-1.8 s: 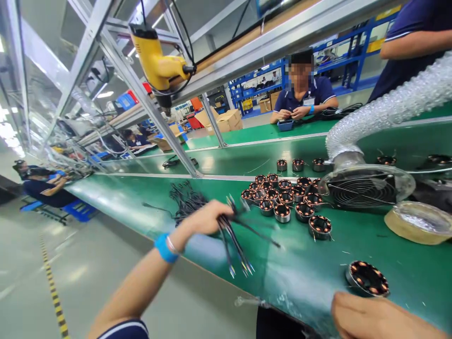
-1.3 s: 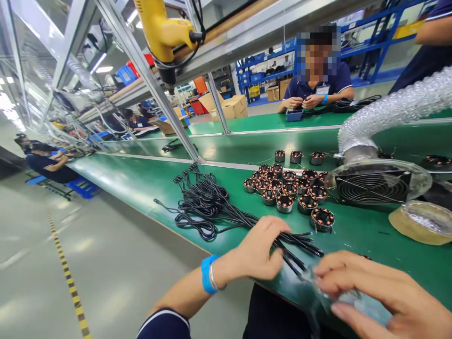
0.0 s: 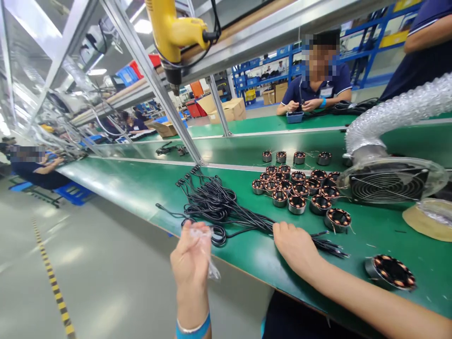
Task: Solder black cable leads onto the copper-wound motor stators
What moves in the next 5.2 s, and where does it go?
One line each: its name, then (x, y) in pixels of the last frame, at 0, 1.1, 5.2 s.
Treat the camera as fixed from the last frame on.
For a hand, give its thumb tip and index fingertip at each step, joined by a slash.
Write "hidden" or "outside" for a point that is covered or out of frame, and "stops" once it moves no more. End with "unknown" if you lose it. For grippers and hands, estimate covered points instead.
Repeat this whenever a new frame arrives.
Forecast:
bundle of black cables: (219, 207) (230, 193) (229, 206)
clear plastic wrap: (203, 247) (239, 151) hidden
left hand: (200, 230)/(191, 222) (240, 138)/(237, 139) (245, 169)/(242, 166)
right hand: (283, 233)/(278, 236) (305, 225)/(290, 223) unknown

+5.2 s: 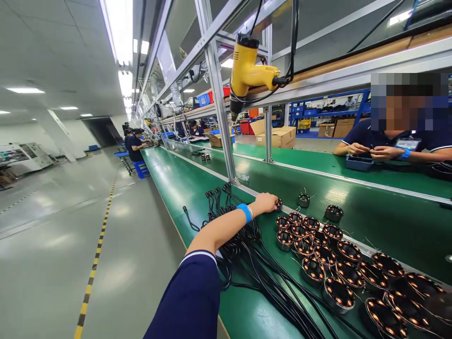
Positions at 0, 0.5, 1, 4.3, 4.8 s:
copper-wound stator: (277, 203) (285, 219) hidden hidden hidden
single black cable: hidden hidden hidden (315, 311) (273, 268)
left hand: (277, 207)/(275, 202) (285, 227)/(282, 220) unknown

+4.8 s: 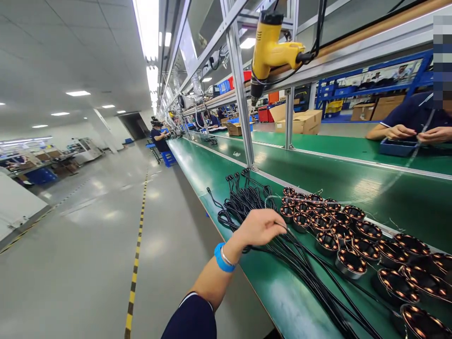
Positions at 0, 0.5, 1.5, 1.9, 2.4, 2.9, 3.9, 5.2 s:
single black cable: (286, 232) (345, 312) (386, 319) (362, 299) (350, 292) (360, 301) (344, 286) (342, 283)
left hand: (288, 228)/(285, 229) (347, 313)/(340, 315) outside outside outside outside outside outside

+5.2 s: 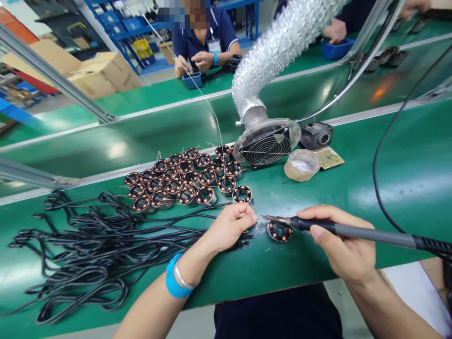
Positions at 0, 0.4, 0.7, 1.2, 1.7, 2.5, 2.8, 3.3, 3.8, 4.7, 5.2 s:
soldering iron: (343, 231) (343, 258) (348, 263) (356, 260) (302, 238) (295, 237) (297, 235) (327, 248) (352, 244) (365, 271) (360, 270)
single black cable: (201, 232) (202, 232) (203, 232) (203, 232) (202, 232) (205, 238) (208, 237) (209, 240) stops
left hand: (257, 218)/(253, 224) (257, 218)/(254, 225) (257, 219)/(254, 225) (257, 220)/(254, 225) (261, 218)/(254, 226) (264, 221)/(253, 230) (259, 222)/(252, 230) (260, 218)/(254, 230) (261, 220)/(254, 232) stops
right hand: (310, 222)/(300, 217) (306, 243)/(292, 232) (315, 250)/(301, 237) (308, 237)/(309, 227) (278, 222)/(269, 221) (270, 227)/(266, 219) (276, 224)/(271, 217) (296, 226)/(286, 212) (318, 234)/(310, 226) (324, 253)/(311, 242) (321, 253)/(308, 245)

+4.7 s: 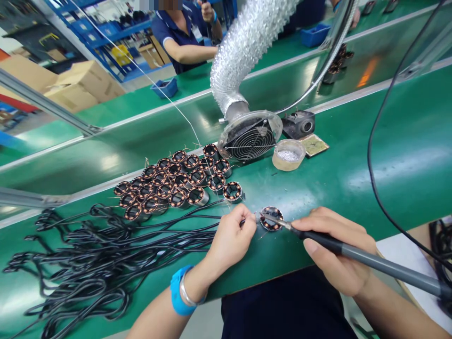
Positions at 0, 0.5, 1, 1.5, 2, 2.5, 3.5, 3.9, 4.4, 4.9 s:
soldering iron: (343, 249) (338, 248) (341, 247) (339, 242) (282, 234) (281, 237) (282, 238) (292, 243) (293, 231) (297, 229)
single black cable: (203, 239) (203, 239) (203, 240) (203, 239) (203, 240) (202, 241) (201, 242) (202, 244) (204, 246) (204, 249)
right hand: (307, 237)/(293, 228) (305, 237)/(291, 231) (306, 236)/(293, 228) (302, 228)/(293, 212) (263, 218)/(253, 219) (263, 220)/(251, 220) (265, 225)/(252, 225) (267, 235)/(263, 227) (273, 217)/(268, 216) (272, 221)/(268, 211)

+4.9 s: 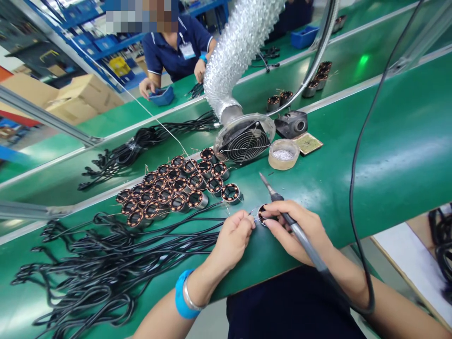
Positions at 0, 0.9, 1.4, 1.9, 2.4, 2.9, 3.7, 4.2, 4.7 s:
soldering iron: (293, 226) (338, 228) (334, 230) (335, 256) (346, 239) (320, 201) (287, 225) (285, 221) (275, 219)
right hand: (269, 220)/(265, 210) (303, 222)/(293, 216) (300, 225)/(291, 221) (300, 243)/(286, 237) (307, 228)/(298, 219) (297, 191)/(291, 180) (270, 220)/(262, 212) (266, 218)/(260, 208) (260, 216)/(250, 207)

